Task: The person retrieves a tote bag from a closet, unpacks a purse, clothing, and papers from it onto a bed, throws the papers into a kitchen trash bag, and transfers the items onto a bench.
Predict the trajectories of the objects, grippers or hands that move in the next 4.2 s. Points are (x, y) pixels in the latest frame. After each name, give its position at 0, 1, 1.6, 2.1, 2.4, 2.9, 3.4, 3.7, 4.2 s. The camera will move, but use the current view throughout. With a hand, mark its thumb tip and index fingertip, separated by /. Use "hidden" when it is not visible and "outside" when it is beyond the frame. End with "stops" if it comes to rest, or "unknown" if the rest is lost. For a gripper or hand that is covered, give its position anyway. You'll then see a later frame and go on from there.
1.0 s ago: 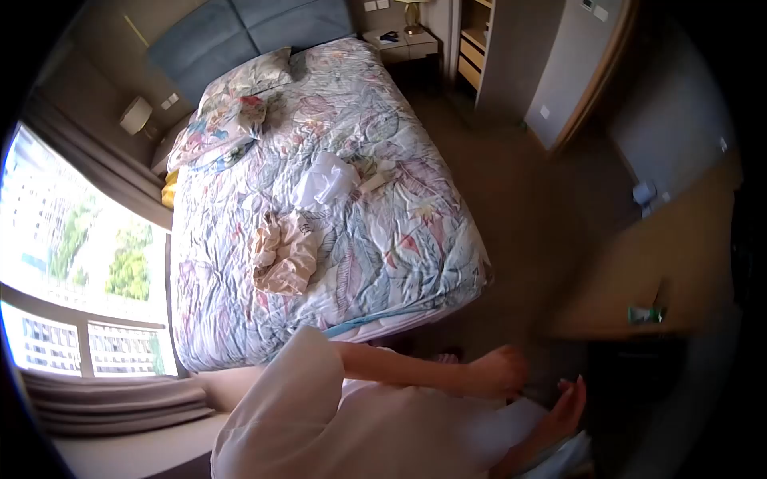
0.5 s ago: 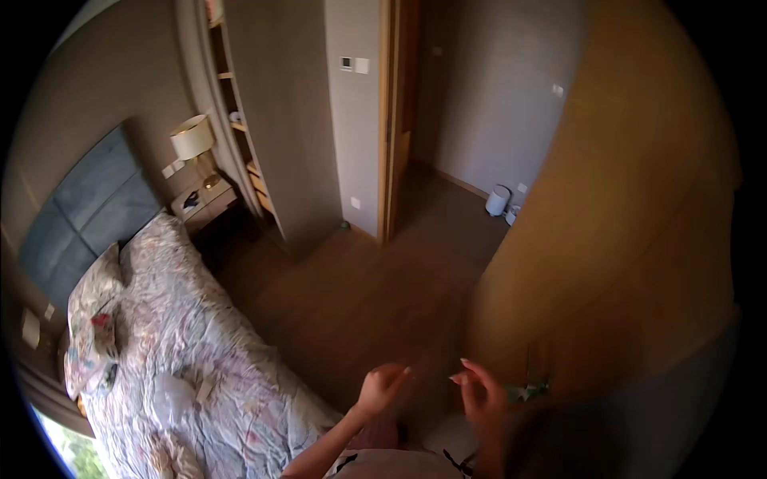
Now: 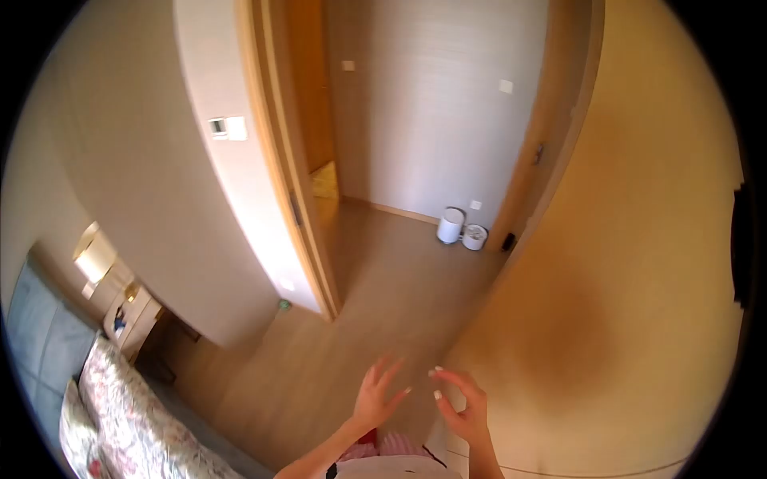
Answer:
left hand: (402, 392)/(397, 365) (485, 138)/(486, 138) (582, 196)/(583, 195) (650, 238)/(652, 237) (682, 272)/(683, 271) (710, 317)/(712, 316) unknown
right hand: (443, 388)/(444, 366) (504, 165)/(504, 162) (603, 209)/(609, 207) (655, 248)/(664, 250) (680, 285)/(686, 287) (710, 335)/(713, 336) unknown

